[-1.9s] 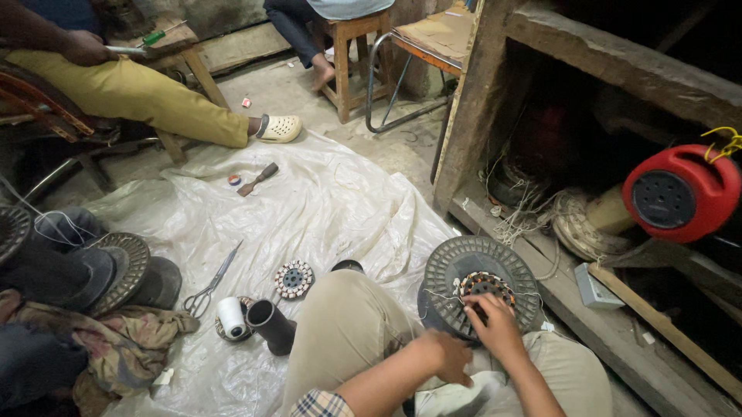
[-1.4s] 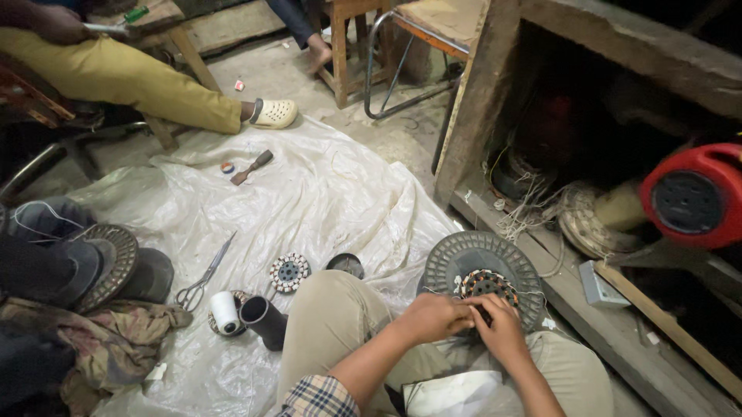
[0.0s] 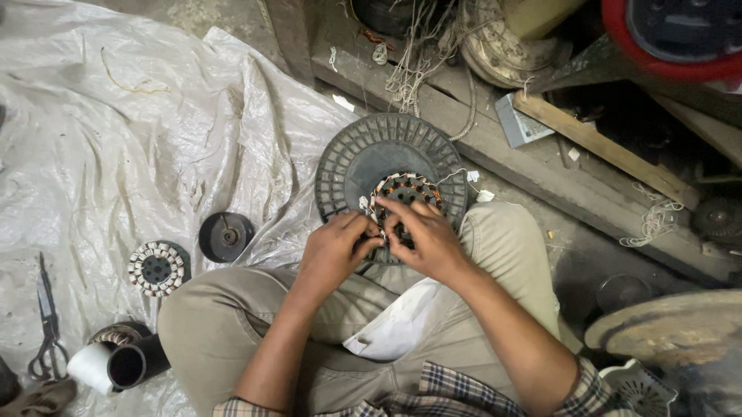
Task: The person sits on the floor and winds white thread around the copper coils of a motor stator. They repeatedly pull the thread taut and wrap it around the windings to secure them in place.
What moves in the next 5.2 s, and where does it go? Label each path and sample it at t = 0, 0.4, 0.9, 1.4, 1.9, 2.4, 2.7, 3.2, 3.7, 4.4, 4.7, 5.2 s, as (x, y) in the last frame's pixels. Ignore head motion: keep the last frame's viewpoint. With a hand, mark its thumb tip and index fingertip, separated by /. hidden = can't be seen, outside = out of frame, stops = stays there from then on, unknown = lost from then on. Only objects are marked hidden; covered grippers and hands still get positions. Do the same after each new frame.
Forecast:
white lacing thread: (380, 235) (381, 235) (385, 239) (384, 236) (386, 235) (383, 238) (385, 241) (374, 243) (200, 230) (384, 240) (388, 244) (391, 241)
left hand: (382, 242)/(370, 231) (380, 241)/(369, 230) (380, 244)/(381, 233) (381, 238)/(379, 227) (386, 244)/(380, 227) (379, 234)/(376, 236) (393, 254)/(382, 235) (314, 215)/(360, 255) (0, 237)/(31, 195) (381, 247)/(378, 230) (385, 248)/(388, 242) (390, 242)/(385, 239)
right hand: (391, 238)/(378, 199) (392, 241)/(379, 195) (397, 243)/(389, 201) (399, 236)/(394, 202) (400, 235)/(395, 203) (400, 234)/(393, 206) (400, 233)/(392, 208) (397, 236)/(389, 214) (394, 234)/(387, 217) (397, 252)/(379, 215) (398, 236)/(392, 203) (399, 235)/(393, 205)

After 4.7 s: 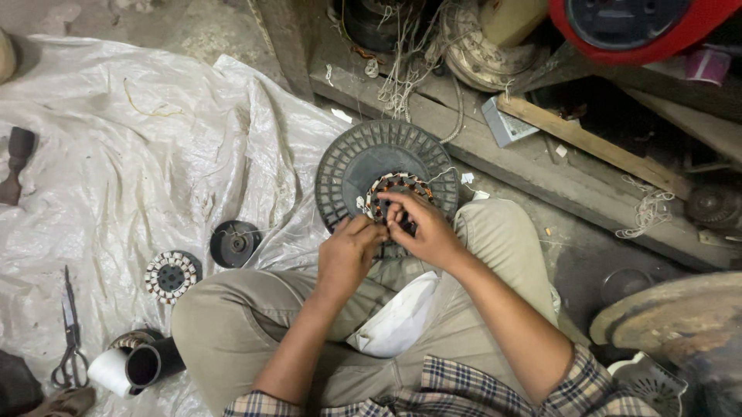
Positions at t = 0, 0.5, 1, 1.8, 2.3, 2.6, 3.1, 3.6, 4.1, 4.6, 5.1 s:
white lacing thread: (381, 234) (384, 231) (384, 229) (259, 240) (339, 238) (374, 233) (370, 228) (378, 232) (357, 245) (285, 253) (331, 235)
left hand: (379, 239)/(381, 232) (383, 232)/(378, 229) (386, 233)/(375, 228) (4, 278)/(86, 221) (275, 242)/(267, 229) (373, 233)/(370, 222) (364, 228)/(362, 225) (378, 231)/(377, 245) (281, 266)/(336, 274) outside/(58, 362) (198, 239)/(194, 253)
right hand: (391, 225)/(381, 194) (391, 224)/(382, 195) (390, 223)/(383, 197) (389, 227)/(379, 201) (387, 239)/(366, 210) (391, 240)/(373, 204) (391, 226)/(383, 195) (390, 227)/(383, 197) (387, 231)/(375, 204) (379, 237)/(380, 232) (383, 236)/(371, 217)

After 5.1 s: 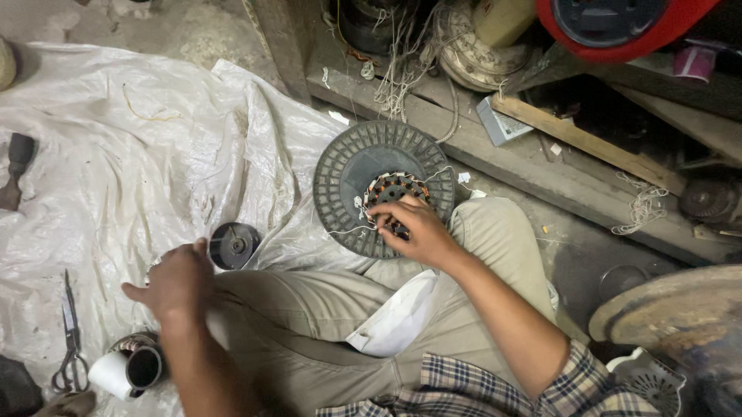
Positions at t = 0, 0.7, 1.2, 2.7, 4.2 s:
white lacing thread: (330, 233) (378, 224) (381, 222) (383, 230) (238, 245)
left hand: (198, 237)/(195, 252) (377, 230)/(366, 218) (380, 224)/(372, 219) (370, 213)/(380, 227) (129, 226)/(153, 189)
right hand: (381, 233)/(370, 214) (387, 230)/(375, 208) (389, 226)/(384, 213) (392, 233)/(393, 226) (376, 266)/(359, 258)

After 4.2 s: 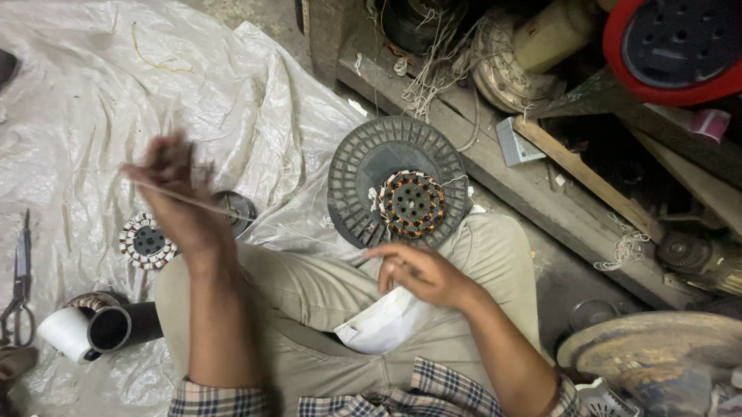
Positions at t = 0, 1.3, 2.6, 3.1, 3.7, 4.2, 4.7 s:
white lacing thread: (249, 220) (345, 224) (397, 219) (406, 227) (395, 196) (340, 238) (299, 211)
left hand: (135, 177)/(165, 143) (270, 195)/(261, 206) (394, 218)/(389, 213) (400, 222)/(389, 233) (246, 159)/(290, 193) (217, 147)/(238, 171) (63, 187)/(119, 207)
right hand: (385, 268)/(368, 256) (400, 237)/(402, 229) (400, 227)/(403, 219) (419, 231)/(423, 199) (521, 194)/(458, 176) (381, 295)/(359, 296) (414, 245)/(408, 246)

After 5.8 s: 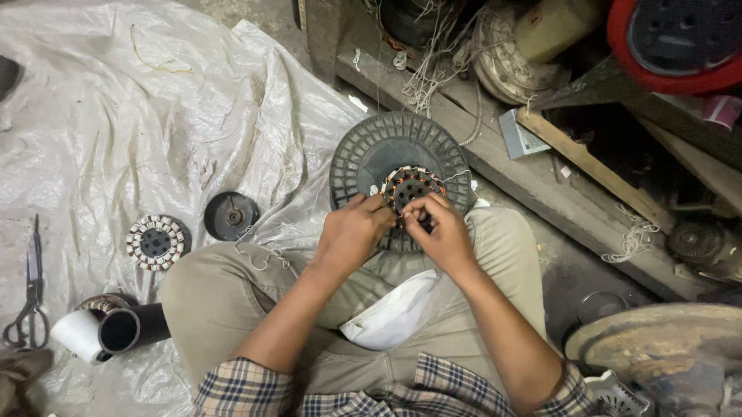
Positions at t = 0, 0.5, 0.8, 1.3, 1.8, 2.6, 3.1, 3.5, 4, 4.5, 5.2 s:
white lacing thread: (398, 217) (397, 217) (395, 217) (400, 216) (409, 210) (406, 155) (409, 165) (344, 217) (341, 213) (390, 216) (393, 218)
left hand: (391, 224)/(389, 220) (395, 223)/(388, 213) (394, 216)/(387, 215) (394, 216)/(390, 214) (316, 173)/(341, 220) (253, 152)/(282, 184) (250, 151)/(260, 170) (183, 163)/(166, 149) (283, 192)/(269, 196) (388, 229)/(388, 208) (392, 224)/(386, 210)
right hand: (408, 218)/(408, 213) (407, 217)/(405, 210) (398, 228)/(401, 213) (400, 226)/(402, 218) (483, 182)/(467, 181) (487, 191)/(548, 165) (518, 188)/(583, 178) (401, 222)/(396, 203) (395, 228)/(391, 206) (403, 214)/(401, 210) (399, 216)/(403, 211)

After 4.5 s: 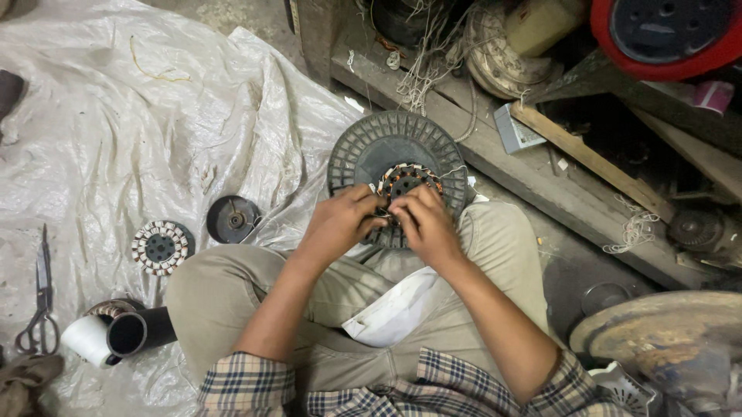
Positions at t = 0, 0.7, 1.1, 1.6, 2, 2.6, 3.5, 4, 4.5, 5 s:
white lacing thread: (386, 213) (390, 214) (389, 215) (395, 222) (412, 200) (417, 155) (334, 199) (340, 214) (352, 214) (358, 214)
left hand: (385, 226)/(383, 205) (388, 221)/(382, 207) (385, 221)/(385, 215) (391, 233)/(383, 220) (365, 185)/(351, 205) (309, 157)/(318, 139) (242, 161)/(205, 137) (280, 205)/(266, 207) (318, 189)/(312, 188) (338, 180)/(336, 170)
right hand: (399, 210)/(397, 206) (396, 212)/(399, 208) (393, 222)/(395, 211) (400, 217)/(407, 199) (499, 175)/(464, 172) (491, 180)/(560, 160) (396, 247)/(388, 202) (389, 215)/(387, 193) (387, 211)/(385, 186) (391, 208)/(395, 197)

